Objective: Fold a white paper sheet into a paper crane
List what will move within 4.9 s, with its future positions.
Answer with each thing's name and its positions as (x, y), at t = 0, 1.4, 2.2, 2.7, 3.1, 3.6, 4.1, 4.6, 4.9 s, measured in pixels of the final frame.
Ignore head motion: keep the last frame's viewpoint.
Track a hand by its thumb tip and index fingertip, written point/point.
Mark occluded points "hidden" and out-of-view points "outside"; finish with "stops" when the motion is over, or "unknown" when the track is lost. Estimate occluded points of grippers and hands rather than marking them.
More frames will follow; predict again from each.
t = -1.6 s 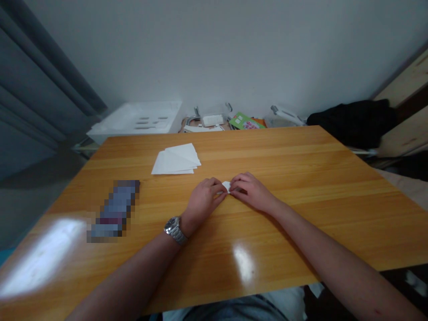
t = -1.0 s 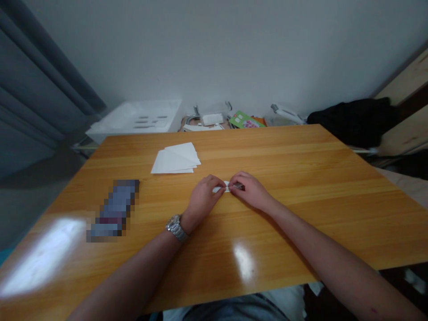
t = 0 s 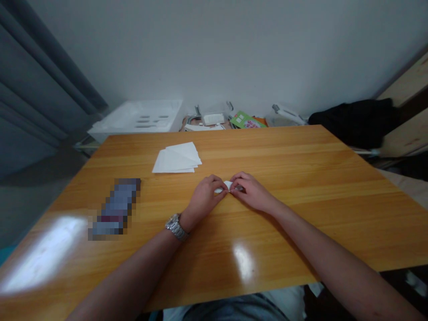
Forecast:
left hand: (226, 191)/(227, 191) (218, 202)/(226, 191) (223, 203)/(230, 191) (225, 203)/(230, 190) (222, 198)/(227, 187) (217, 193)/(224, 183) (223, 196)/(225, 190) (225, 194)/(224, 195) (222, 189)/(223, 192)
right hand: (232, 191)/(231, 192) (232, 201)/(228, 192) (239, 203)/(234, 192) (238, 189)/(232, 182) (237, 193)/(231, 187) (234, 199)/(227, 194) (232, 196)/(225, 192) (229, 195)/(227, 195) (229, 189)/(227, 191)

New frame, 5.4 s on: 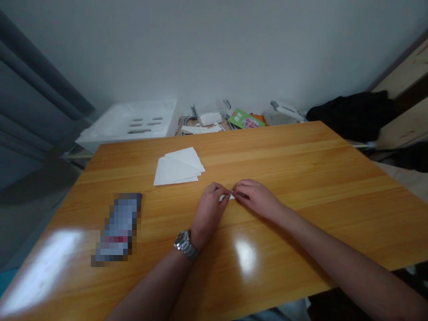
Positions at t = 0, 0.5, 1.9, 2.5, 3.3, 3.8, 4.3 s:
left hand: (228, 195)/(230, 195) (229, 194)/(229, 195) (220, 212)/(226, 199) (222, 211)/(229, 198) (231, 210)/(235, 197) (228, 209)/(232, 199) (234, 209)/(231, 197)
right hand: (235, 195)/(234, 198) (239, 203)/(231, 199) (241, 206)/(233, 197) (244, 205)/(235, 197) (241, 222)/(235, 206) (243, 200)/(233, 196) (241, 203)/(232, 198)

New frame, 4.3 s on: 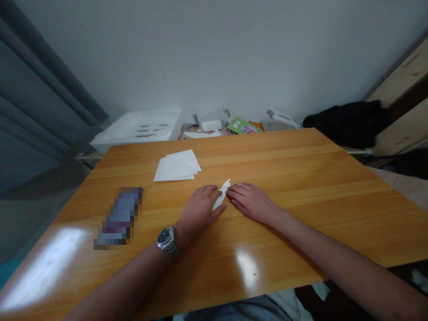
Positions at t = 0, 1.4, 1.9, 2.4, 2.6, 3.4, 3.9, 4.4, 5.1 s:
left hand: (226, 205)/(224, 195) (220, 200)/(223, 199) (221, 199)/(223, 200) stops
right hand: (232, 201)/(225, 196) (229, 198)/(229, 199) (228, 197)/(228, 198) (231, 196)/(230, 197) (230, 196)/(229, 199) (231, 196)/(231, 198) (232, 195)/(232, 194) (232, 191)/(233, 190) (229, 195)/(229, 196)

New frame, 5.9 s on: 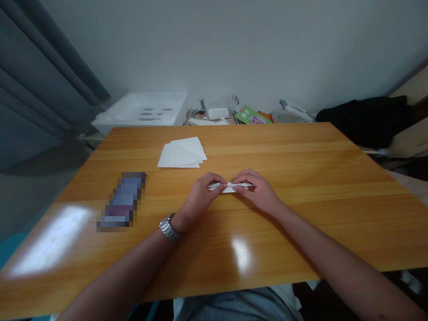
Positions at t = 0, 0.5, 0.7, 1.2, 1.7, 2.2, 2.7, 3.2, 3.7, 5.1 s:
left hand: (225, 185)/(224, 185) (226, 187)/(225, 186) (225, 186)/(224, 187) (225, 190)/(224, 191) (223, 190)/(222, 193) (221, 192)/(220, 195) (219, 192)/(221, 193) (227, 192)/(227, 194) (226, 192)/(225, 194) (231, 191)/(230, 191)
right hand: (235, 188)/(234, 185) (235, 185)/(235, 186) (234, 187)/(234, 187) (235, 190)/(235, 191) (238, 191)/(234, 192) (240, 190)/(236, 191) (241, 190)/(238, 191) (240, 191)/(238, 192) (243, 190)/(241, 193) (237, 188)/(237, 191)

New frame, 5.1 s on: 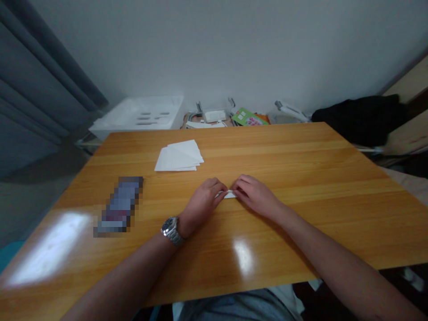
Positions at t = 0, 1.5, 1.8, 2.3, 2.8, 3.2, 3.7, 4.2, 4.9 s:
folded white origami paper: (229, 194) (226, 194) (226, 194) (226, 193) (227, 189) (227, 183) stops
left hand: (227, 193)/(227, 193) (225, 195)/(224, 195) (224, 194)/(224, 193) (224, 192)/(224, 193) (227, 196)/(227, 194) (230, 204)/(230, 189) (231, 206)/(232, 189) (230, 212)/(235, 194) (228, 211)/(237, 198)
right hand: (234, 190)/(234, 193) (230, 192)/(231, 194) (230, 192)/(231, 194) (231, 194)/(231, 195) (234, 192)/(232, 193) (235, 193)/(230, 187) (235, 193)/(227, 181) (235, 186)/(228, 175) (234, 187)/(227, 174)

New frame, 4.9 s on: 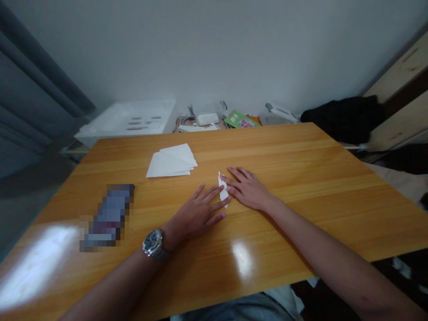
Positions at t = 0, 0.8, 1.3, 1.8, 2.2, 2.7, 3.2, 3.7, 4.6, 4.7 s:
left hand: (224, 215)/(232, 201) (225, 215)/(234, 201) (227, 222)/(238, 206) (219, 202)/(224, 189) (220, 202)/(226, 186) (220, 200)/(224, 190) (222, 199)/(225, 191) (222, 198)/(224, 194) (221, 194)/(219, 196) (221, 194)/(218, 195)
right hand: (229, 189)/(221, 177) (229, 183)/(224, 171) (233, 187)/(224, 182) (232, 191)/(223, 183) (231, 193)/(223, 191) (229, 194)/(224, 194) (228, 194)/(224, 194) (228, 197)/(223, 196) (225, 192)/(225, 194) (225, 192)/(226, 192)

